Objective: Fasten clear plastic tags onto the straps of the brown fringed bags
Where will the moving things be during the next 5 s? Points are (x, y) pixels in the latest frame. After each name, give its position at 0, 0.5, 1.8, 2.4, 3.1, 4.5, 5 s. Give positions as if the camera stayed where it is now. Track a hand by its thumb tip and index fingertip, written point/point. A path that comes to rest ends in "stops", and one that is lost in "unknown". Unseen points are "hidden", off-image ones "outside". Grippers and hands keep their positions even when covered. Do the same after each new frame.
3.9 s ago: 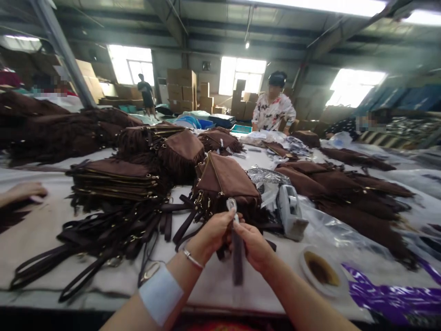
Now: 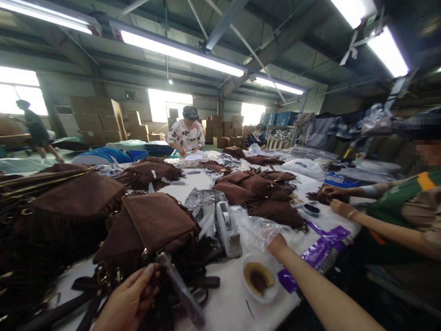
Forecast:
brown fringed bag: (147, 227) (141, 230) (121, 242) (123, 243) (125, 243) (122, 236) (120, 231)
small clear plastic piece: (263, 235) (251, 251) (148, 313) outside outside (125, 287) (128, 271)
left hand: (159, 270)/(159, 267) (150, 272)/(151, 272) (129, 281)/(136, 287) (136, 279)/(146, 279) (139, 279)/(149, 279) (132, 264)/(137, 273) (127, 267)/(137, 271)
right hand: (260, 239)/(262, 235) (252, 248)/(255, 258) (150, 294)/(155, 300) (142, 310)/(148, 313) (140, 302)/(146, 308) (140, 271)/(132, 264) (137, 260)/(127, 264)

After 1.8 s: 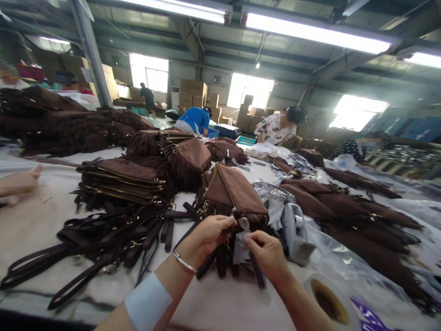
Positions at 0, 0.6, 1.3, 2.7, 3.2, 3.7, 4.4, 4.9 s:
brown fringed bag: (233, 191) (234, 192) (234, 193) (232, 188) (229, 184) (228, 183) (232, 188) (236, 189)
small clear plastic piece: (240, 247) (235, 255) (234, 252) (230, 221) (230, 212) (231, 213) (233, 214) (236, 215)
left hand: (238, 219)/(237, 226) (243, 221)/(243, 225) (243, 222)/(243, 226) (236, 210)/(233, 217) (233, 210)/(234, 216) (231, 215)/(230, 220) (234, 212)/(233, 222) (238, 212)/(235, 224)
right hand: (244, 236)/(244, 242) (240, 242)/(238, 247) (240, 237)/(237, 243) (242, 218)/(236, 210) (236, 209)/(228, 207) (234, 210)/(234, 214) (239, 224)/(232, 219) (318, 232)/(316, 240)

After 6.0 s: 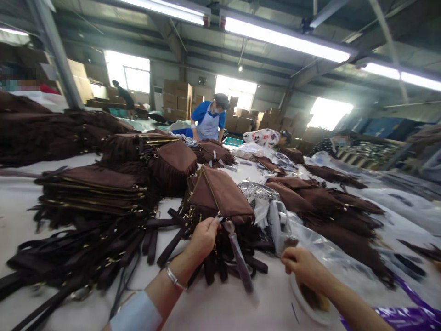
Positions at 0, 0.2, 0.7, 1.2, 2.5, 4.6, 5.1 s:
brown fringed bag: (218, 193) (220, 192) (221, 191) (221, 193) (222, 196) (229, 131) (219, 149)
piece of clear tape: (280, 257) (239, 237) (216, 219) (216, 222) (216, 226) hidden hidden
left hand: (219, 218)/(219, 230) (218, 220)/(218, 231) (214, 223)/(215, 231) (216, 224)/(215, 235) (221, 228)/(221, 238) (248, 135)/(245, 138) (194, 192)/(191, 197)
right hand: (285, 259)/(285, 267) (242, 240)/(245, 251) (217, 220)/(222, 228) (216, 226)/(220, 233) (217, 224)/(217, 233) unknown

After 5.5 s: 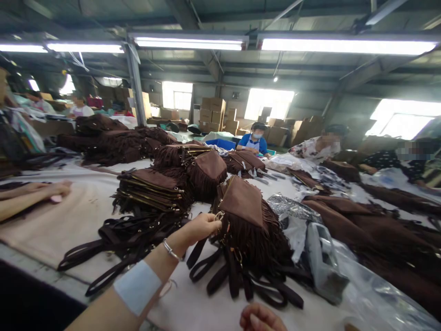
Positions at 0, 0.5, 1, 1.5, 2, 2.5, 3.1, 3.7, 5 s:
brown fringed bag: (243, 203) (245, 202) (256, 204) (257, 205) (254, 206) stops
long clear plastic sleeve: hidden hidden hidden (302, 235) (263, 284) (257, 307) (263, 300) (266, 282) (263, 285)
left hand: (225, 226)/(220, 231) (241, 235)/(240, 239) (262, 250)/(259, 257) (262, 255)/(257, 260) (261, 257)/(265, 269) (264, 265)/(257, 269) (267, 281)/(261, 282) (266, 295)/(265, 293) (253, 289)/(253, 297)

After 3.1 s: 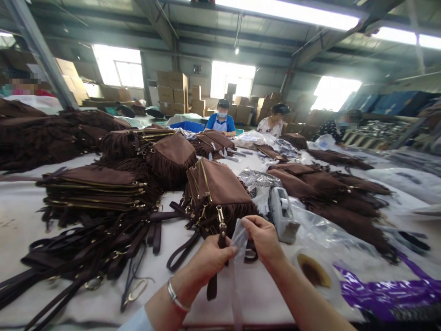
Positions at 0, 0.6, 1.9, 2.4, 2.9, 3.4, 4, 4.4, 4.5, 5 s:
long clear plastic sleeve: (236, 267) (238, 250) (235, 254) (236, 267) (235, 266) (236, 279) (243, 284) (238, 262) (234, 260) (231, 264)
left hand: (239, 249)/(234, 251) (239, 261)/(238, 260) (225, 262)/(226, 268) (228, 235)/(227, 233) (227, 238)/(226, 237) (225, 236)/(227, 242) (225, 215)/(224, 215) (221, 217)/(218, 217) (215, 211)/(215, 215) (214, 209)/(214, 213)
right hand: (243, 219)/(244, 222) (244, 211)/(243, 215) (235, 250)/(241, 264) (235, 266)/(242, 279) (236, 267)/(242, 279) (230, 264)/(232, 276) (231, 235)/(232, 248) (224, 214)/(221, 220) (222, 213)/(218, 220) (222, 239)/(221, 248)

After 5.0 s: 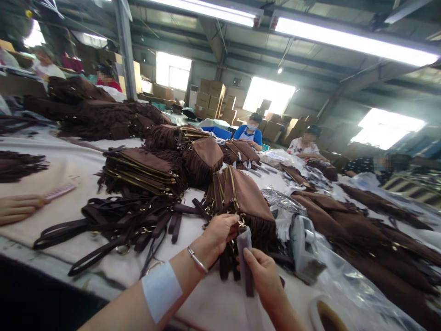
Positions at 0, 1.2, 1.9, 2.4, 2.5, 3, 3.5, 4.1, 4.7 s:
long clear plastic sleeve: (249, 279) (253, 277) (245, 274) (247, 265) (244, 263) (232, 256) (225, 255) stops
left hand: (241, 218)/(239, 221) (243, 232)/(248, 236) (237, 228)/(239, 232) (238, 221)/(241, 223) (237, 218)/(240, 220) (244, 227)/(242, 233) (242, 226)/(239, 229) (245, 227)/(239, 230) (240, 247)/(236, 253)
right hand: (245, 249)/(239, 258) (248, 247)/(242, 250) (241, 257)/(239, 265) (247, 240)/(242, 245) (244, 239)/(240, 244) (248, 235)/(244, 242) (245, 218)/(243, 222) (246, 215)/(244, 216) (246, 206)/(246, 210)

